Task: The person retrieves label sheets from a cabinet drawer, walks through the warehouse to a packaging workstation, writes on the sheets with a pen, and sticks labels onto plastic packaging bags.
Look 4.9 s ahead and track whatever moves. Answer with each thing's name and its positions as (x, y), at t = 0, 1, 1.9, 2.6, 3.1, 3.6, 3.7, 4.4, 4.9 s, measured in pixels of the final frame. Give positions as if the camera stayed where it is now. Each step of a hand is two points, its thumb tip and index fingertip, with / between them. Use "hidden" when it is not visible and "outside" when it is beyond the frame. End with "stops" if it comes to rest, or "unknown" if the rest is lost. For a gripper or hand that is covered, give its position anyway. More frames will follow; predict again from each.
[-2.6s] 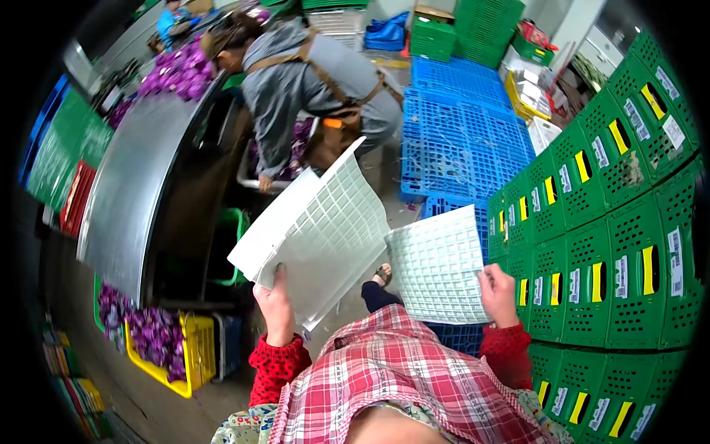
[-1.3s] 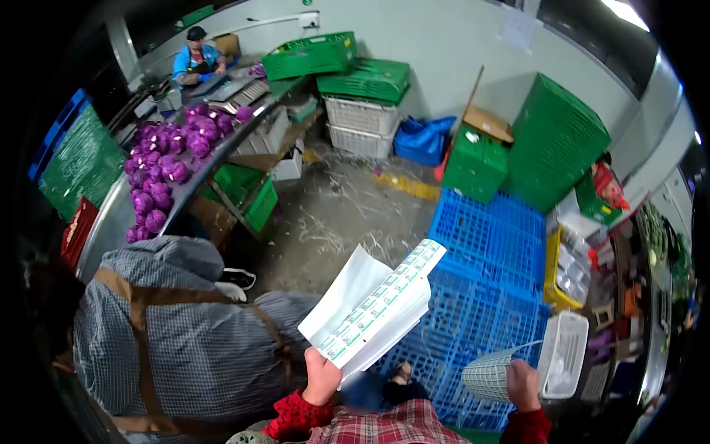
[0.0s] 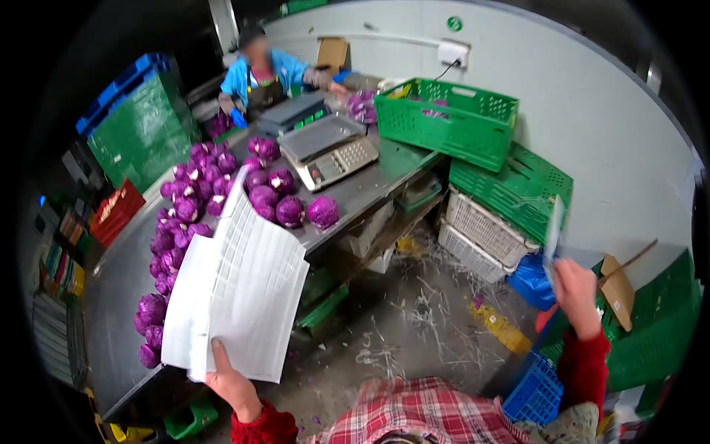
stack of white label sheets: (235, 289) (223, 130) (298, 71) (307, 101) (307, 105) (308, 109) (307, 107) (332, 85) (365, 110)
single white label sheet: (554, 235) (336, 124) (343, 134) stops
black pen: hidden hidden hidden hidden hidden (402, 90) (399, 89) (379, 68) (386, 62)
left hand: (212, 347)/(201, 335) (237, 144)/(222, 142) (310, 74)/(296, 79) (314, 98)/(303, 100) unknown
right hand: (562, 273)/(563, 271) (349, 134)/(350, 132) (398, 65)/(396, 66) (400, 94)/(406, 89) unknown

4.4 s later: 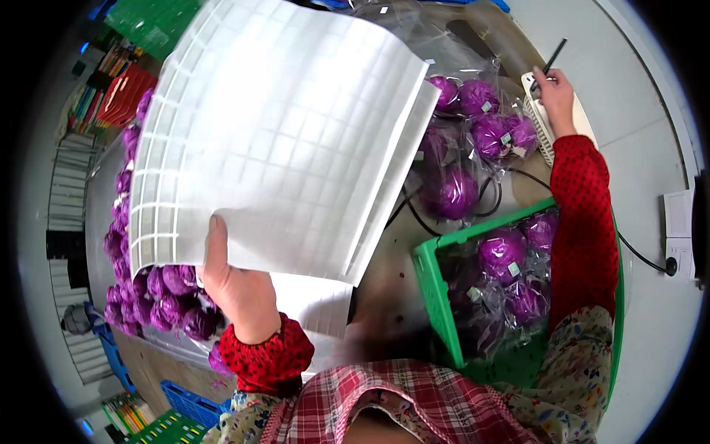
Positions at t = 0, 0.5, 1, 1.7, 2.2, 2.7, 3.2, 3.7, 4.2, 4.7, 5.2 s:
stack of white label sheets: (283, 144) (325, 331) (302, 376) (294, 407) (290, 381) (286, 373) (287, 371) (286, 371) (286, 371) (277, 379) (267, 388)
black pen: (549, 63) (568, 235) (369, 426) (341, 437) (314, 365) (313, 366) (315, 371) (315, 372) (315, 373) (315, 374) (322, 386)
small translucent pen cap: hidden hidden hidden (330, 429) (297, 383) (295, 384) (295, 383) (295, 384) (295, 384) (277, 393) (258, 401)
left hand: (215, 226)/(222, 209) (282, 362)/(279, 351) (286, 393)/(292, 384) (335, 435)/(332, 430) (296, 382)/(294, 376) (294, 379)/(287, 369) stops
right hand: (534, 71)/(540, 78) (513, 237)/(516, 220) (346, 418)/(348, 414) (334, 433)/(337, 435) (300, 361)/(302, 359) (300, 358)/(304, 359) (303, 361)/(306, 364) (303, 362)/(307, 365) (303, 364)/(306, 367) (304, 364)/(307, 368) (309, 374)/(307, 366)

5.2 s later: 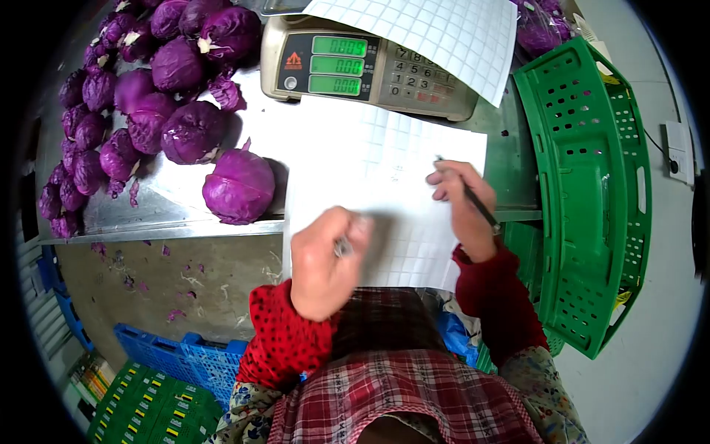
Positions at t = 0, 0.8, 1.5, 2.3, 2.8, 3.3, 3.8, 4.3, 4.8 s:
stack of white label sheets: (383, 194) (401, 196) (404, 194) (421, 213) (387, 200) (385, 191) stops
black pen: (470, 195) (541, 353) (493, 224) (437, 165) (428, 181) (430, 187) (431, 187) stops
small translucent pen cap: (343, 246) (296, 206) (300, 198) (339, 316) (354, 284) (353, 281) stops
left hand: (372, 227)/(358, 235) (320, 187)/(311, 196) (320, 180)/(301, 196) (367, 294)/(354, 293) (355, 274)/(357, 275) (353, 266)/(357, 268) (357, 263)/(352, 269) stops
right hand: (447, 175)/(438, 164) (532, 362)/(526, 347) (472, 198)/(485, 201) (424, 163)/(421, 157) (401, 169)/(407, 167) (404, 170)/(411, 172) (403, 174)/(410, 175) (403, 176)/(411, 178) (406, 179)/(414, 181)

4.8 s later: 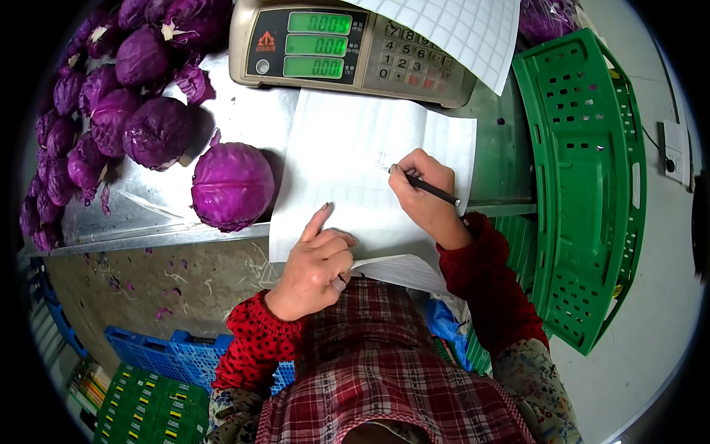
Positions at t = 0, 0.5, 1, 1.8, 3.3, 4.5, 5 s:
stack of white label sheets: (373, 184) (385, 185) (406, 195) (460, 213) (426, 184) stops
black pen: (426, 186) (509, 176) (490, 202) (538, 227) (466, 167) (471, 177) (475, 173)
small translucent pen cap: (338, 283) (336, 278) (314, 277) (328, 263) (360, 287) (362, 280) (362, 278)
left hand: (341, 267)/(337, 271) (350, 264)/(335, 271) (350, 258)/(318, 275) (365, 245)/(330, 262) (352, 272)/(359, 277) (367, 267)/(360, 274) (371, 265)/(361, 274)
right hand: (395, 172)/(404, 175) (484, 155)/(495, 157) (496, 168)/(499, 168) (561, 210)/(562, 203) (439, 154)/(441, 151) (443, 159)/(449, 163) (447, 157)/(454, 162)

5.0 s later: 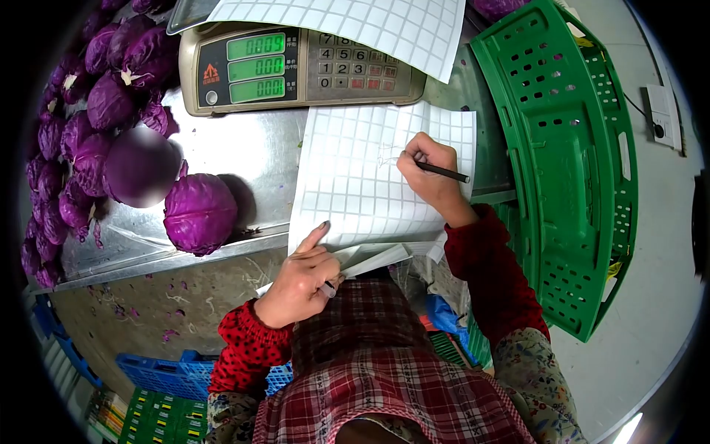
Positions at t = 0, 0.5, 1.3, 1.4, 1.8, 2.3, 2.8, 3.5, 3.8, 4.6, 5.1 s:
stack of white label sheets: (379, 185) (379, 186) (390, 190) (375, 184) (369, 193) (562, 268) (430, 163) (354, 126) (369, 130) (417, 128) (402, 107)
black pen: (435, 169) (431, 174) (525, 202) (520, 199) (477, 172) (592, 353) (538, 256) (482, 126) (491, 115) (545, 151) (549, 134)
small translucent pen cap: (327, 289) (328, 289) (248, 215) (259, 211) (268, 199) (154, 350) (184, 193) hidden hidden hidden hidden
left hand: (336, 275)/(324, 284) (338, 275)/(324, 284) (284, 200)/(260, 222) (287, 199)/(268, 221) (281, 193)/(264, 205) (211, 313)/(185, 339) (240, 173)/(203, 205) (197, 110)/(202, 112) (209, 134)/(223, 118) (189, 108)/(211, 111) (120, 147)/(170, 170)
right hand: (403, 156)/(411, 160) (401, 162)/(410, 166) (511, 171)/(497, 173) (497, 166)/(488, 168) (444, 166)/(454, 160) (584, 309)/(607, 318) (530, 203)/(551, 205) (451, 114)/(469, 94) (446, 107)/(455, 79) (492, 132)/(502, 94) (485, 119)/(484, 99)

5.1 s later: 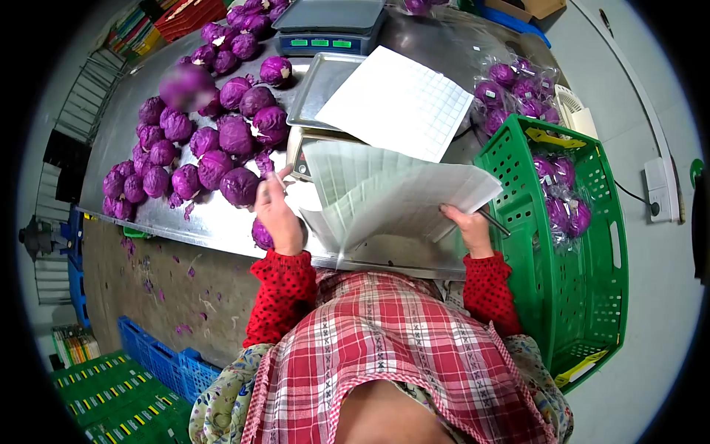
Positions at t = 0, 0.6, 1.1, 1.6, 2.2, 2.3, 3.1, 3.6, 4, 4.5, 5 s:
stack of white label sheets: (394, 200) (389, 203) (419, 199) (420, 188) (430, 196) (425, 199) (387, 216) (381, 218) (397, 219) (456, 162) (569, 66)
black pen: (491, 221) (493, 227) (498, 225) (513, 259) (513, 254) (506, 257) (487, 242) (481, 263) (515, 256) (500, 200) (629, 98)
small translucent pen cap: hidden (291, 207) (354, 173) (341, 173) (330, 185) (322, 194) (297, 217) (281, 210) (304, 215) (382, 185) (356, 99)
left hand: (268, 175)/(284, 193) (304, 185)/(298, 207) (369, 167)/(359, 182) (366, 174)/(353, 182) (357, 193)/(332, 195) (350, 196)/(324, 202) (323, 212)/(301, 226) (310, 208)/(286, 220) (319, 224)/(306, 217) (407, 171)/(398, 172) (377, 94)/(366, 99)
right hand: (442, 210)/(446, 199) (443, 221)/(445, 210) (456, 218)/(462, 205) (468, 235)/(473, 224) (481, 232)/(481, 222) (480, 232)/(478, 224) (458, 223)/(460, 218) (450, 244)/(457, 222) (488, 229)/(496, 218) (499, 164)/(506, 159) (616, 93)/(619, 90)

